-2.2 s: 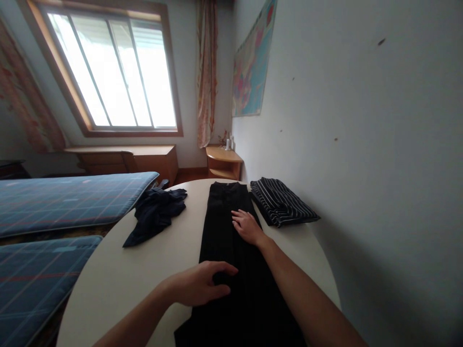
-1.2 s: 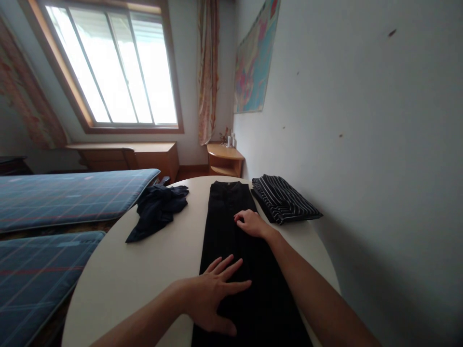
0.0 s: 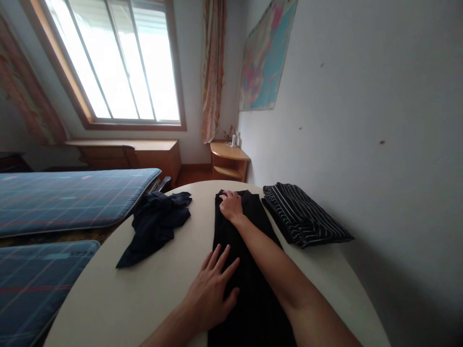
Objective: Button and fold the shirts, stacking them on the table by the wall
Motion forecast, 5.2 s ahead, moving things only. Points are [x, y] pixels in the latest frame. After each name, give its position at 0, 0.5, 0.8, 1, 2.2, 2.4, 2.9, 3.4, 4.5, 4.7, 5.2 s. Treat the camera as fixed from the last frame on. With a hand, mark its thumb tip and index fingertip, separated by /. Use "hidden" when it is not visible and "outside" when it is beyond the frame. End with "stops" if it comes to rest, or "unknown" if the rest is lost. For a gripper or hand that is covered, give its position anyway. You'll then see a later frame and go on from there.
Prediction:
black collared shirt: [246, 268] [245, 266] [248, 267] [252, 272] [248, 267] [248, 271] [247, 272] [247, 274] [251, 278] [248, 271] [251, 282]
left hand: [233, 292]/[241, 260] [234, 294]/[241, 259] [233, 291]/[240, 259] [235, 291]/[242, 260] [245, 293]/[258, 283] [262, 337]/[272, 332] outside outside [263, 326]/[271, 286] unknown
right hand: [223, 203]/[220, 199] [212, 204]/[214, 199] [235, 206]/[234, 203] [246, 215]/[248, 213] [247, 228]/[240, 223] [246, 229]/[242, 227] [245, 227]/[240, 225] [245, 226]/[240, 225] [244, 225]/[250, 212] [241, 223]/[246, 212] [239, 242]/[241, 227]

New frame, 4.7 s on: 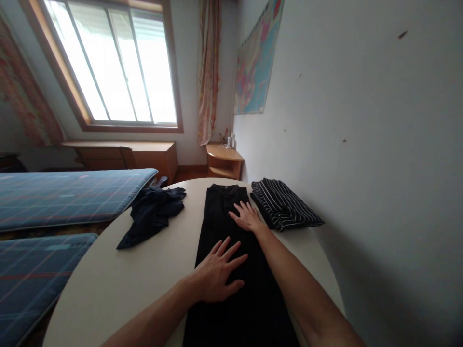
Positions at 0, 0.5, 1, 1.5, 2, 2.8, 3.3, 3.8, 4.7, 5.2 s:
black collared shirt: [235, 254] [236, 259] [231, 251] [231, 254] [229, 261] [228, 263] [228, 259] [227, 258] [227, 261] [226, 251]
right hand: [230, 212]/[235, 204] [227, 228]/[230, 217] [222, 212]/[225, 203] [224, 225]/[228, 215] [230, 256]/[228, 238] [228, 273]/[226, 243] [229, 267]/[227, 243] [256, 244]/[252, 236] [235, 293]/[233, 270] [235, 270]/[236, 257]

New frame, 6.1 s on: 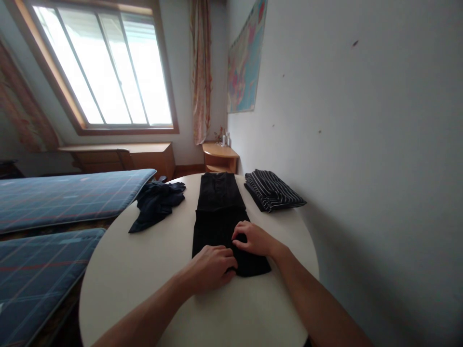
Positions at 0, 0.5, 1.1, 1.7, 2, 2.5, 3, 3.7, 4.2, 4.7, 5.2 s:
black collared shirt: [224, 225] [223, 222] [223, 218] [224, 224] [223, 221] [224, 216] [223, 218] [222, 227] [223, 224] [223, 237] [223, 231]
left hand: [232, 272]/[235, 272] [229, 256]/[231, 253] [203, 253]/[212, 248] [209, 248]/[215, 246] [208, 231]/[215, 229] [207, 226]/[211, 218] [207, 235]/[210, 222] [200, 229]/[206, 228] [204, 231]/[208, 223] [204, 240]/[208, 236] [205, 228]/[208, 223]
right hand: [234, 243]/[234, 242] [232, 265]/[233, 255] [233, 246]/[230, 246] [234, 247]/[236, 250] [234, 235]/[232, 237] [234, 234]/[232, 216] [241, 235]/[235, 221] [241, 228]/[235, 219] [238, 227]/[235, 219] [241, 239]/[235, 230] [240, 226]/[235, 219]

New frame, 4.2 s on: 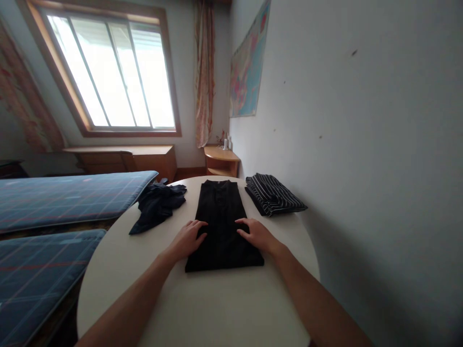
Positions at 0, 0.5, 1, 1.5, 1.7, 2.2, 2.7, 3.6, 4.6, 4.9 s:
black collared shirt: [223, 227] [223, 240] [223, 234] [222, 250] [222, 248] [222, 243] [223, 266] [225, 275] [225, 280] [226, 280]
left hand: [205, 234]/[208, 226] [204, 243]/[207, 240] [205, 231]/[208, 226] [202, 247]/[206, 242] [203, 236]/[206, 233] [203, 228]/[206, 224] [200, 241]/[202, 239] [202, 235]/[205, 232] [199, 247]/[201, 245] [201, 227]/[202, 226]
right hand: [238, 231]/[235, 223] [241, 243]/[235, 234] [240, 230]/[235, 222] [243, 245]/[235, 236] [244, 238]/[234, 230] [241, 226]/[235, 223] [242, 237]/[238, 233] [244, 237]/[241, 235] [243, 243]/[240, 241] [241, 226]/[239, 223]

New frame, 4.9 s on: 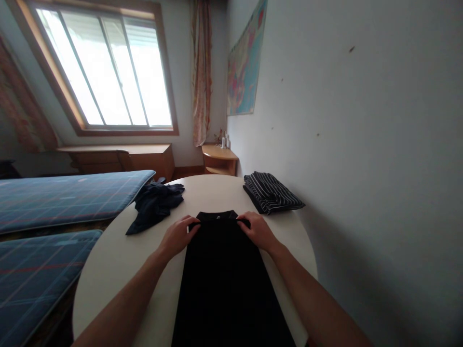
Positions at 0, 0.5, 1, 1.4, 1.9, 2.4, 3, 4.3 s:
black collared shirt: [224, 279] [223, 281] [224, 272] [223, 275] [224, 279] [221, 255] stops
left hand: [199, 227]/[200, 225] [198, 241]/[200, 236] [196, 214]/[197, 211] [195, 219]/[195, 211] [211, 233]/[212, 220] [231, 255]/[228, 238] [225, 259]/[226, 244] [228, 274]/[236, 244]
right hand: [240, 224]/[237, 222] [240, 236]/[237, 232] [242, 213]/[240, 211] [240, 214]/[236, 210] [222, 232]/[218, 221] [240, 220]/[247, 217] [223, 230]/[222, 222] [253, 220]/[256, 213]

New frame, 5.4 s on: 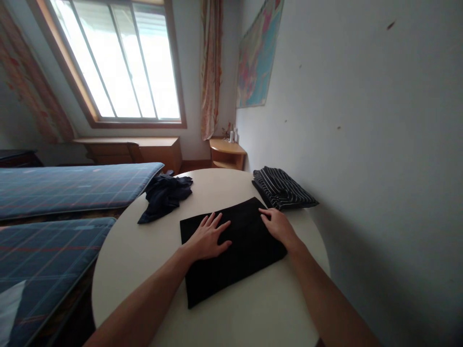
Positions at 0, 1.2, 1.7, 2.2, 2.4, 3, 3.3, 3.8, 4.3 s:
black collared shirt: [229, 245] [225, 244] [220, 246] [217, 247] [216, 248] [219, 248] [223, 246] [243, 233] [255, 213]
left hand: [230, 243]/[231, 222] [195, 207]/[197, 212] [190, 203]/[194, 211] [198, 218]/[198, 211] [197, 219]/[198, 211] [198, 220]/[201, 210] [204, 216]/[205, 206] [232, 242]/[235, 224] [225, 234]/[223, 216]
right hand: [263, 214]/[259, 209] [234, 204]/[230, 200] [195, 242]/[193, 238] [198, 248]/[196, 233] [195, 253]/[194, 235] [229, 221]/[237, 228] [233, 222]/[240, 226] [251, 211]/[256, 204] [254, 192]/[251, 184]

